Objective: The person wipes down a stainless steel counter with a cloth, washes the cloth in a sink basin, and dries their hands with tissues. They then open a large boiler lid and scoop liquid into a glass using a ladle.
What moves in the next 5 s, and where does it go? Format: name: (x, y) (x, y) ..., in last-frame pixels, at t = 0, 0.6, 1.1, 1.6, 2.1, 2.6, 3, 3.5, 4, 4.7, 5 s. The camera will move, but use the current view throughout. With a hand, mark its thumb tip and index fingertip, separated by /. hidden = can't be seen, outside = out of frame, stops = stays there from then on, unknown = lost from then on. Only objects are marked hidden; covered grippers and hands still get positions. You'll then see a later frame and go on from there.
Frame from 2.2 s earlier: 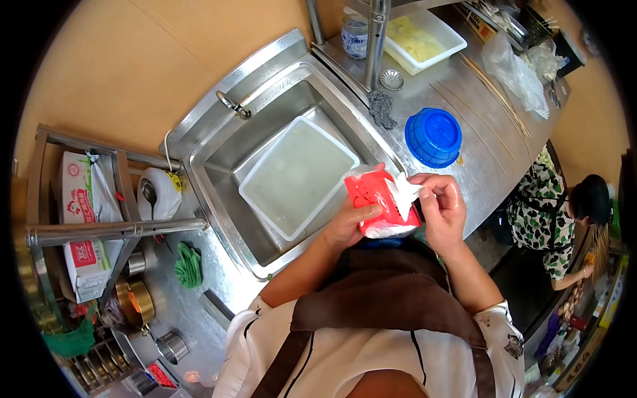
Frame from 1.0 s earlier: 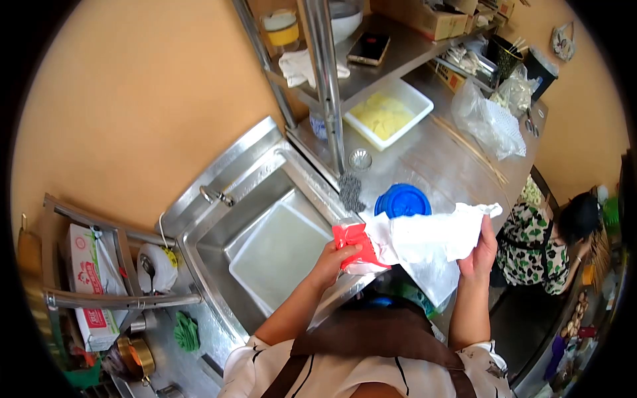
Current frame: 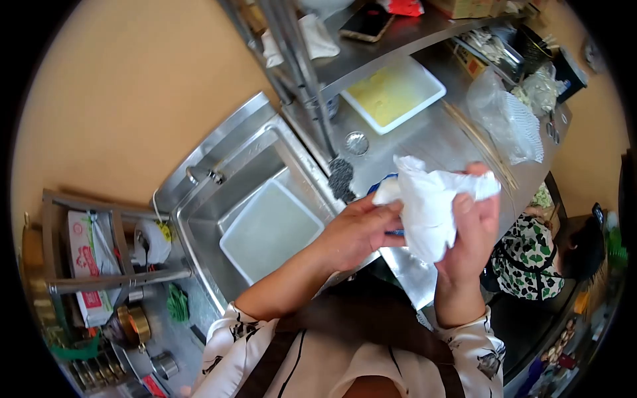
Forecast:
white tissues: (430, 207) outside outside outside outside outside outside outside (261, 346) (267, 331) outside
left hand: (395, 203)/(409, 188) (178, 397)/outside outside outside outside outside outside outside (250, 323)/(272, 329) (251, 338)/(266, 317) outside
right hand: (466, 199)/(464, 173) outside/(388, 387) (386, 296)/(350, 290) (361, 326)/(336, 314) (369, 312)/(348, 304) (364, 315)/(349, 306) (354, 312)/(344, 304) (338, 309)/(332, 300) (286, 391)/(294, 335) (269, 324)/(279, 320) outside/(368, 384)

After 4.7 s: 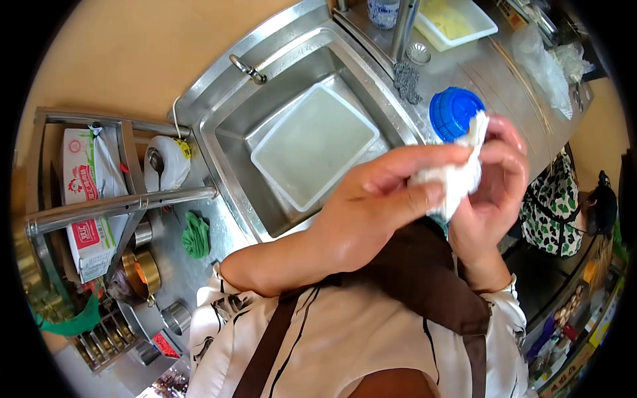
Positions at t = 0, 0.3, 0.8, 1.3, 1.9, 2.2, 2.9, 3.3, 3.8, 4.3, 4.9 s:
white tissues: (453, 179) (541, 351) (516, 343) (506, 340) hidden hidden hidden hidden hidden hidden hidden
glass cup with yellow sleeve: hidden hidden hidden hidden hidden hidden outside outside outside hidden (404, 171)
white and yellow cup lid: hidden hidden hidden hidden hidden hidden hidden outside hidden hidden (421, 134)
left hand: (438, 190)/(458, 152) (446, 371)/(510, 349) (429, 395)/(444, 392) (501, 340)/(509, 333) (425, 245)/(439, 222) (393, 235)/(388, 238) (353, 222)/(348, 213) (365, 236)/(353, 231) (374, 220)/(361, 213) (373, 208)/(362, 192) (440, 183)/(371, 110)
right hand: (443, 174)/(475, 154) (569, 291)/(591, 196) (503, 280)/(504, 239) (500, 328)/(511, 275) (475, 249)/(470, 248) (499, 242)/(495, 237) outside outside unknown

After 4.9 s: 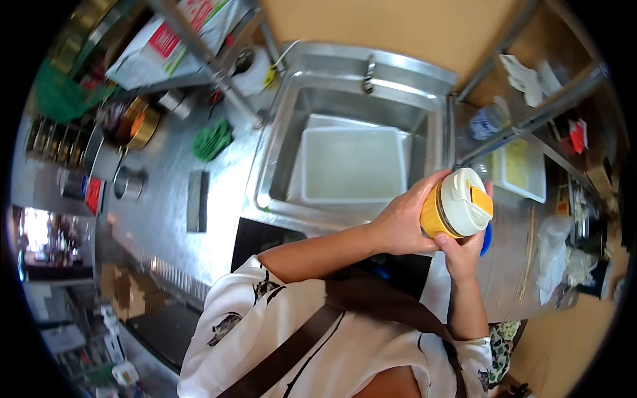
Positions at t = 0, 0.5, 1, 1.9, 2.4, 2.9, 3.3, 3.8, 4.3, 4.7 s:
glass cup with yellow sleeve: (445, 211) (355, 217) (359, 188) (192, 284) (136, 327) (109, 296) (93, 275) (81, 259) (76, 243) (76, 224)
white and yellow cup lid: (467, 201) (375, 205) (464, 176) (269, 234) (173, 236) (162, 200) stops
steel tray of red chilies: (94, 195) (94, 195) (94, 195) (94, 195) (94, 195) (94, 195) (94, 195) (90, 195) (100, 211) (129, 217)
left hand: (444, 247)/(443, 170) (378, 243)/(373, 186) (352, 171)/(364, 186) (194, 288)/(208, 269) (143, 334)/(145, 320) (112, 302)/(116, 295) (96, 280)/(99, 275) (82, 264)/(85, 261) (78, 248)/(80, 243) (81, 226)/(78, 221)
right hand: (440, 235)/(482, 185) (374, 221)/(386, 171) (487, 189)/(472, 151) (274, 209)/(259, 219) (165, 227)/(173, 224) (130, 208)/(131, 199) (102, 213)/(109, 213) (100, 202)/(105, 198) (113, 222)/(116, 219) (137, 240)/(142, 238)

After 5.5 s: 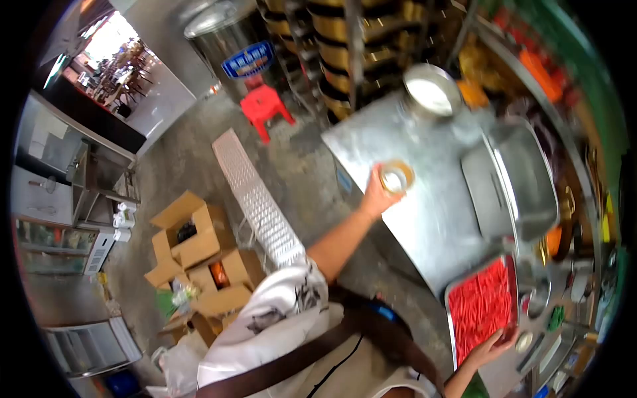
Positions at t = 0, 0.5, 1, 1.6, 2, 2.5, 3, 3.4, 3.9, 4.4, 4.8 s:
steel tray of red chilies: (483, 308) hidden hidden (480, 272) stops
long-handled steel ladle: hidden hidden hidden hidden hidden outside outside outside outside (234, 6) (217, 6)
large round steel boiler lid: (217, 17) (217, 17) (217, 17) (217, 17) (217, 17) (217, 17) (225, 17) (231, 21) (206, 19) (179, 31) (180, 32)
left hand: (403, 195)/(380, 164) (320, 140)/(322, 131) (183, 155)/(190, 161) (156, 144)/(158, 147) (172, 102)/(174, 102) (180, 36)/(181, 36) (222, 10)/(223, 5) (228, 11)/(227, 12) (203, 10)/(202, 9) (175, 23)/(173, 23) (174, 25)/(173, 25)
right hand: (504, 333)/(519, 330) (412, 101)/(405, 110) outside unknown

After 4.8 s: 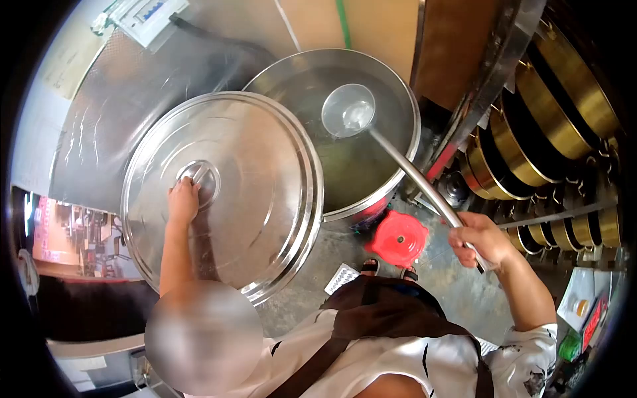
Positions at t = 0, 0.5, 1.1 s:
long-handled steel ladle: (396, 156) (419, 179) (453, 216)
large round steel boiler lid: (221, 195) (231, 186) (251, 164)
left hand: (197, 186)/(191, 185) (206, 171)/(200, 170) (222, 151)/(216, 152)
right hand: (454, 236)/(444, 224) (468, 295)/(460, 277) (471, 354)/(465, 327)

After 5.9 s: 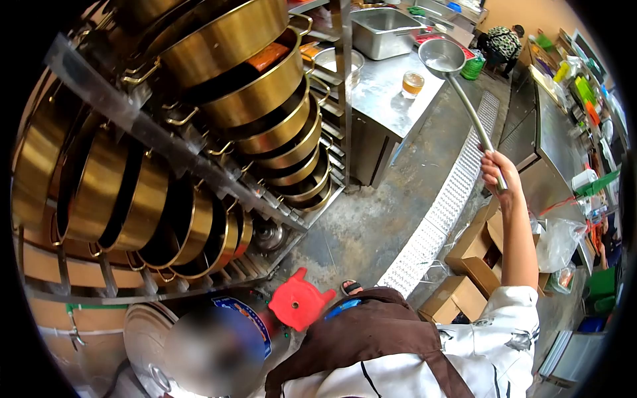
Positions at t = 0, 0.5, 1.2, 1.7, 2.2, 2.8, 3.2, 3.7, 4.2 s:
long-handled steel ladle: (468, 107) (422, 186) (297, 302) (208, 344) (160, 336) hidden hidden hidden hidden
large round steel boiler lid: (154, 353) (171, 367) (177, 366) (196, 394) outside (187, 390) (179, 376) (177, 373) (176, 364)
left hand: (165, 394)/outside (166, 383)/(161, 384) (163, 377)/(161, 377) outside outside outside (173, 386)/(172, 385) (164, 381)/(165, 380) (165, 375)/(162, 374)
right hand: (489, 157)/(481, 153) (481, 272)/(471, 257) (392, 384)/(386, 359) (296, 397)/(285, 378) (223, 359)/(206, 342) outside/(103, 386) unknown

